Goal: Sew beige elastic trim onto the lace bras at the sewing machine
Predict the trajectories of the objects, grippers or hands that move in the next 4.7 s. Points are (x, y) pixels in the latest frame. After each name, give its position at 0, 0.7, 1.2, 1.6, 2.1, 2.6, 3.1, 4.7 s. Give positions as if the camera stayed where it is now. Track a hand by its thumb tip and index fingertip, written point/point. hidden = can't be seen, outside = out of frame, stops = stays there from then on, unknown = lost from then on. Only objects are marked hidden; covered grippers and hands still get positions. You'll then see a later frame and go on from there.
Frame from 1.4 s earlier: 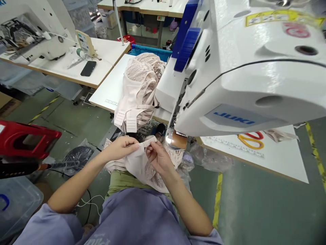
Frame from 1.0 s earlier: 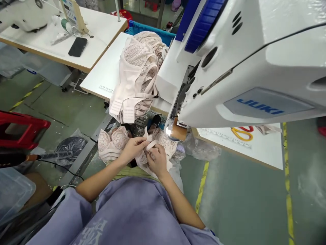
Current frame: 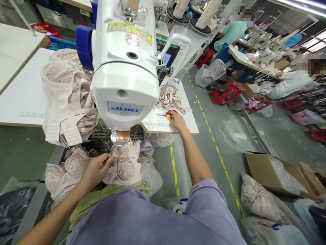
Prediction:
beige lace bra: (124, 167) (116, 172) (112, 173) (111, 173) (116, 170) (117, 171) (129, 171) (131, 146)
red and yellow scissors: (169, 116) (128, 172) (128, 172) (120, 171) (133, 168) (163, 118) stops
left hand: (113, 158)/(111, 165) (110, 156)/(114, 161) (108, 156)/(107, 165) (109, 156)/(110, 164) (104, 155)/(107, 159) (104, 159)/(108, 159) (127, 153)/(123, 167) (117, 143)/(116, 143)
right hand: (172, 119)/(170, 112) (132, 177)/(132, 166) (132, 177)/(130, 167) (125, 176)/(124, 166) (137, 172)/(136, 165) (148, 138)/(147, 135) (134, 150)/(131, 151) (128, 127)/(126, 127)

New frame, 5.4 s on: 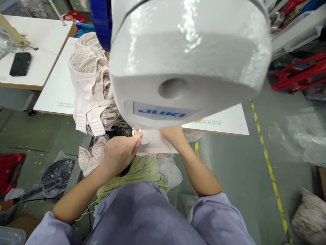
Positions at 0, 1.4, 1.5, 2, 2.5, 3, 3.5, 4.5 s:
beige lace bra: (154, 143) (148, 166) (151, 170) (148, 177) (146, 177) (143, 179) (137, 199) (150, 178)
beige elastic strip: hidden hidden hidden hidden hidden (160, 166) (159, 164) (153, 154)
left hand: (138, 140)/(139, 135) (127, 154)/(131, 152) (128, 152)/(130, 150) (149, 158)/(149, 164) (146, 164)/(140, 172) (143, 163)/(140, 165) (151, 178)/(139, 183) (147, 166)/(145, 167)
right hand: (153, 119)/(153, 120) (168, 163)/(172, 170) (171, 164)/(173, 171) (183, 105)/(181, 105) unknown

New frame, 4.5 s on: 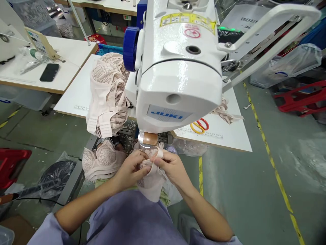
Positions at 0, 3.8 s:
beige lace bra: (152, 178) (155, 148)
left hand: (149, 167)/(148, 169) (149, 149)/(147, 136)
right hand: (152, 158)/(149, 161) (157, 123)/(157, 126)

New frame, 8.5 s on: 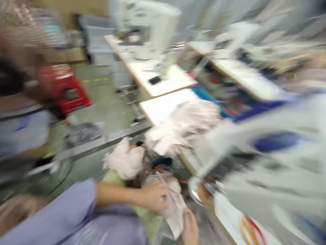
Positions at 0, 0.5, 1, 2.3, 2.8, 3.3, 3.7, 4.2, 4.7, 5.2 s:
beige lace bra: (171, 203) (178, 183) (169, 192) (184, 191) (185, 193) (185, 190) (188, 190) (191, 196) (190, 195) (198, 204)

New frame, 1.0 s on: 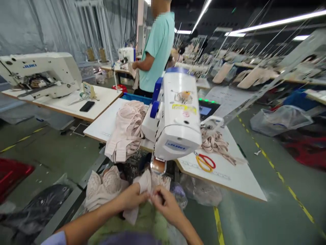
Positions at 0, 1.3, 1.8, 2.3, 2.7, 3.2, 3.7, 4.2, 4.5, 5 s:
beige lace bra: (140, 193) (149, 181) (150, 181) (148, 180) (150, 178) (154, 180) (154, 180) (157, 183) (151, 168) (149, 160)
right hand: (155, 194)/(155, 194) (159, 190)/(159, 193) (157, 193)/(158, 198) (161, 190)/(158, 190) (163, 194)/(166, 193) (161, 193)/(161, 193) (161, 188)/(159, 190) (165, 182)/(163, 182) (165, 171)/(166, 174) (166, 165)/(167, 169)

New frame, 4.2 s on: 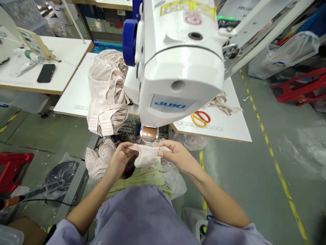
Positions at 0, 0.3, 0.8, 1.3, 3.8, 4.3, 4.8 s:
beige lace bra: (146, 155) (136, 143) (136, 132) (137, 133) (136, 136) (140, 137) (143, 134)
left hand: (129, 149)/(138, 144) (125, 161)/(130, 130) (138, 147)/(147, 139) (145, 148)/(151, 134) (151, 144)/(150, 131) (150, 146)/(152, 128) (151, 147)/(143, 126)
right hand: (155, 153)/(153, 153) (153, 142)/(156, 146) (155, 134)/(156, 138) (156, 132)/(153, 132) unknown

